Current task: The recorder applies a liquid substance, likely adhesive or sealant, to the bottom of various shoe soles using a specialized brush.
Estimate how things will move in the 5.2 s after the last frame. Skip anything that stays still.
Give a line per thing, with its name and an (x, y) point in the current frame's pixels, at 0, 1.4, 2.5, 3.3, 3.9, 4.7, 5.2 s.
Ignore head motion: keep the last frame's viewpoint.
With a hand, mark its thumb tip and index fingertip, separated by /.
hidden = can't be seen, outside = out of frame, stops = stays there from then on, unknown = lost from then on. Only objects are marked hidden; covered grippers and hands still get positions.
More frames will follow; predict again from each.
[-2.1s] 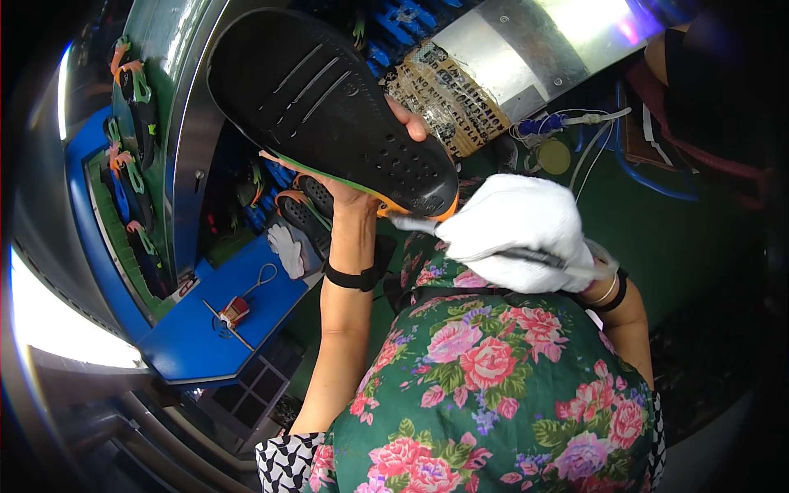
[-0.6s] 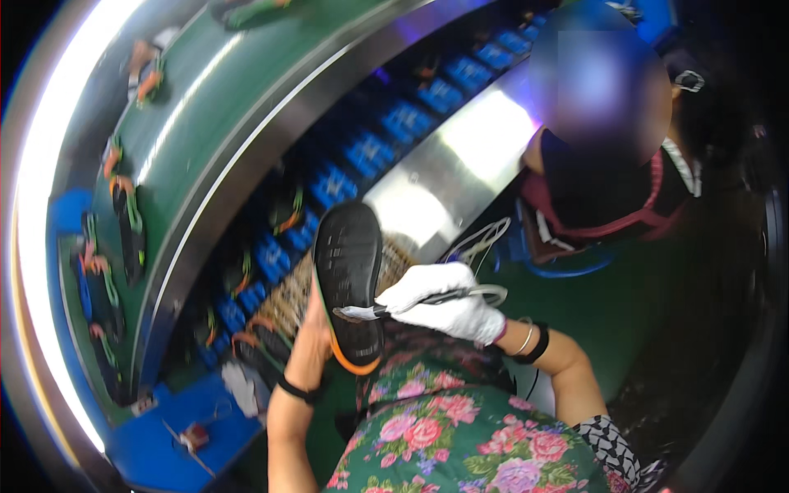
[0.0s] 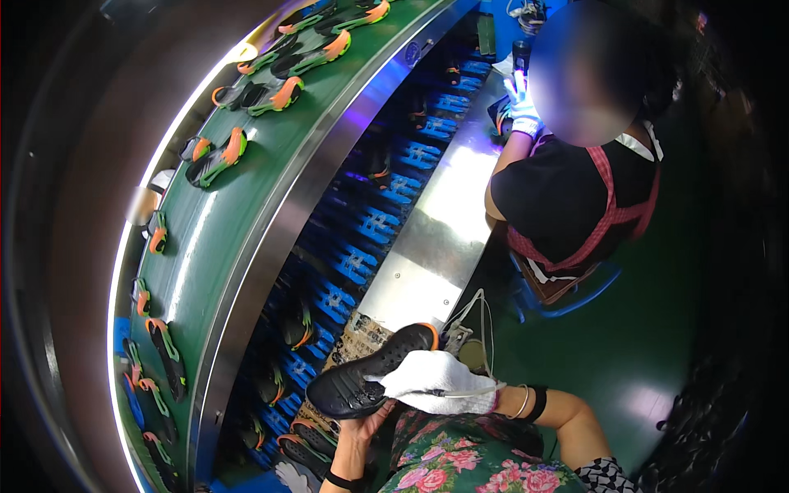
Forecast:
black shoe sole with orange and green trim: (367, 373) (349, 363) (316, 361) (313, 363) (322, 354) (366, 343) (382, 350)
glue brush with feed tube: (388, 385) (336, 372) (353, 402) (370, 388) (377, 420) (379, 413) (391, 402)
left hand: (348, 379)/(373, 372) (345, 383)/(381, 360) (315, 375)/(350, 338) (299, 372)/(335, 330) (299, 372)/(349, 329) (339, 351)/(369, 343) (356, 351)/(380, 350)
right hand: (401, 396)/(388, 388) (363, 400)/(339, 392) (381, 417)/(368, 416) (396, 398)/(390, 393) (400, 416)/(394, 412) (417, 421)/(393, 422) (428, 424)/(408, 421)

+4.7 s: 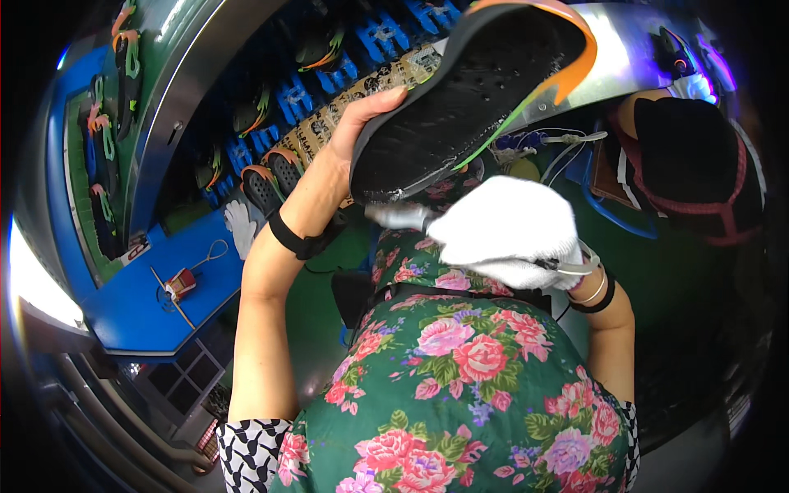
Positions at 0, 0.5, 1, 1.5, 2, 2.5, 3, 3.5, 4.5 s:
black shoe sole with orange and green trim: (466, 101) (484, 128) (446, 83) (432, 104) (269, 45) outside stops
glue brush with feed tube: (422, 219) (435, 203) (441, 183) (461, 134) (525, 128) (499, 135) (509, 127) (524, 134) (519, 76)
left hand: (394, 87)/(443, 100) (424, 101)/(453, 118) (378, 69)/(434, 77) (384, 100)/(441, 104) (178, 136)/(319, 38) outside unknown
right hand: (465, 260)/(442, 252) (464, 264)/(447, 247) (473, 203)/(473, 193) (484, 151)/(481, 140) (549, 150)/(554, 138) (520, 143)/(518, 128) (527, 141)/(528, 127) (537, 146)/(538, 134) (552, 118)/(551, 99)

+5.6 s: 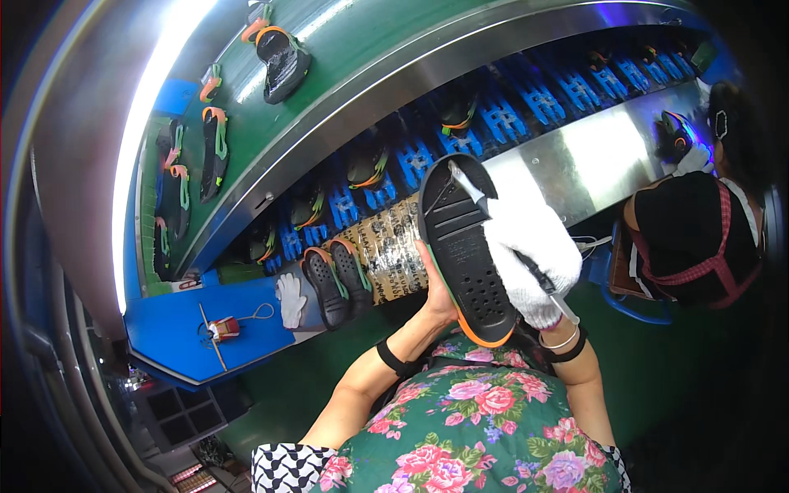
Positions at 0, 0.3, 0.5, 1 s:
black shoe sole with orange and green trim: (466, 250) (451, 242) (443, 215) (430, 209)
glue brush with feed tube: (481, 200) (458, 218) (447, 220) (443, 242)
left hand: (409, 240)/(473, 222) (401, 235)/(462, 217) (395, 239)/(459, 221) (394, 231)/(459, 219)
right hand: (478, 274)/(470, 243) (481, 263)/(475, 242) (466, 272)/(453, 253) (470, 278)/(462, 262)

